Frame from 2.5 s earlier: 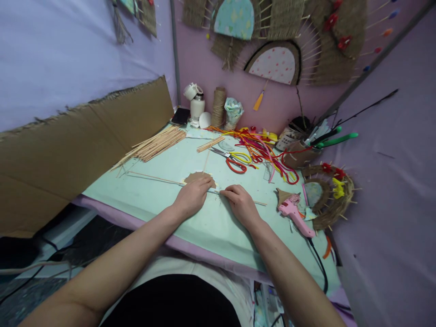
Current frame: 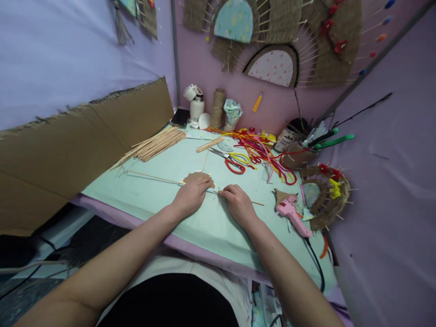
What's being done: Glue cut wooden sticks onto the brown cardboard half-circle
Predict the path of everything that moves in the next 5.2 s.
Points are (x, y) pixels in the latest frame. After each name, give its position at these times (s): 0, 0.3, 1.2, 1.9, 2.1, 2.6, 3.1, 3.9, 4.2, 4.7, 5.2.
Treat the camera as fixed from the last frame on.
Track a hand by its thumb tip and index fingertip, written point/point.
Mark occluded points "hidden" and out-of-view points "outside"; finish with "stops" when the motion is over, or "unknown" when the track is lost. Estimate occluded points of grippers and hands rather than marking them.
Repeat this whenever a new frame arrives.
left hand: (203, 190)/(214, 184) (203, 190)/(215, 184) (203, 190)/(214, 184) (210, 192)/(220, 186) (209, 191)/(219, 186) (208, 189)/(218, 184) (209, 185)/(218, 181) (205, 177)/(207, 178) (206, 183)/(214, 183) (207, 188)/(218, 187) (207, 188)/(217, 189)
right hand: (223, 193)/(217, 194) (223, 194)/(216, 194) (225, 196)/(219, 190) (224, 196)/(221, 191) (225, 196)/(221, 192) (226, 197)/(222, 192) (230, 195)/(224, 190) (231, 193)/(227, 189) (228, 195)/(223, 193) (229, 194)/(220, 193) (226, 194)/(219, 194)

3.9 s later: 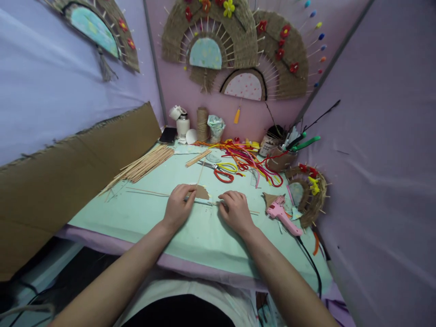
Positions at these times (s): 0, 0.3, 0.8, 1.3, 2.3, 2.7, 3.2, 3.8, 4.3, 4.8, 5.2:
left hand: (194, 191)/(197, 191) (197, 196)/(205, 195) (198, 202)/(209, 199) stops
right hand: (222, 203)/(218, 200) (220, 205)/(215, 204) stops

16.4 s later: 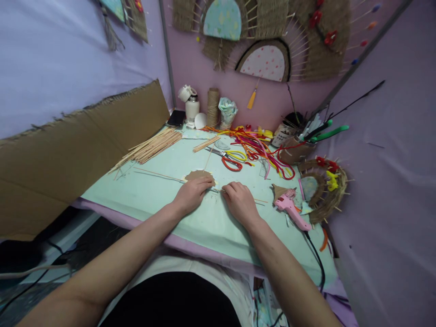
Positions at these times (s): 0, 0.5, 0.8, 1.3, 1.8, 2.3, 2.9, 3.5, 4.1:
pink hot glue gun: (290, 207) (290, 207) (288, 208) (286, 202) (308, 199) (292, 172) (283, 175) (279, 177) (252, 188)
single short wooden stick: hidden hidden hidden hidden hidden hidden hidden (208, 122) (222, 151)
left hand: (204, 188)/(217, 185) (205, 190)/(216, 188) (219, 206)/(235, 205) (206, 167)/(214, 166) (206, 179)/(214, 182) (202, 147)/(204, 147) (201, 141)/(202, 142) (203, 137)/(205, 127) (221, 160)/(222, 161)
right hand: (225, 192)/(222, 192) (254, 191)/(252, 186) (291, 214)/(299, 207) (284, 211)/(292, 202) (303, 207)/(302, 202) (297, 171)/(278, 176) (287, 175)/(272, 180) (283, 177)/(271, 183) (254, 188)/(243, 197)

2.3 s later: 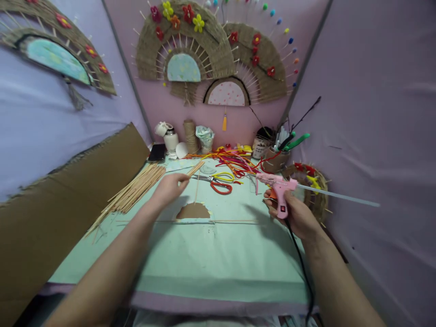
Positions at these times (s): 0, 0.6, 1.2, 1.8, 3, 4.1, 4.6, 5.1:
pink hot glue gun: (279, 190) (272, 193) (270, 196) (249, 214) (238, 219) (283, 224) (279, 221) (275, 223)
bunch of short cut wooden sticks: (195, 168) (195, 168) (195, 168) (195, 168) (195, 168) (195, 168) (192, 163) (189, 158)
single short wooden stick: hidden hidden (190, 153) (210, 180) (204, 193) hidden hidden hidden
left hand: (188, 180)/(191, 179) (187, 171)/(188, 171) (188, 169)/(188, 158) (211, 190)/(212, 190) (208, 186)/(215, 179) (197, 181)/(201, 178) unknown
right hand: (283, 187)/(268, 194) (275, 191)/(263, 198) (273, 195)/(264, 201) (249, 214)/(241, 224) (237, 217)/(235, 234) (289, 229)/(290, 216) (274, 225)/(279, 211) (265, 222)/(267, 207)

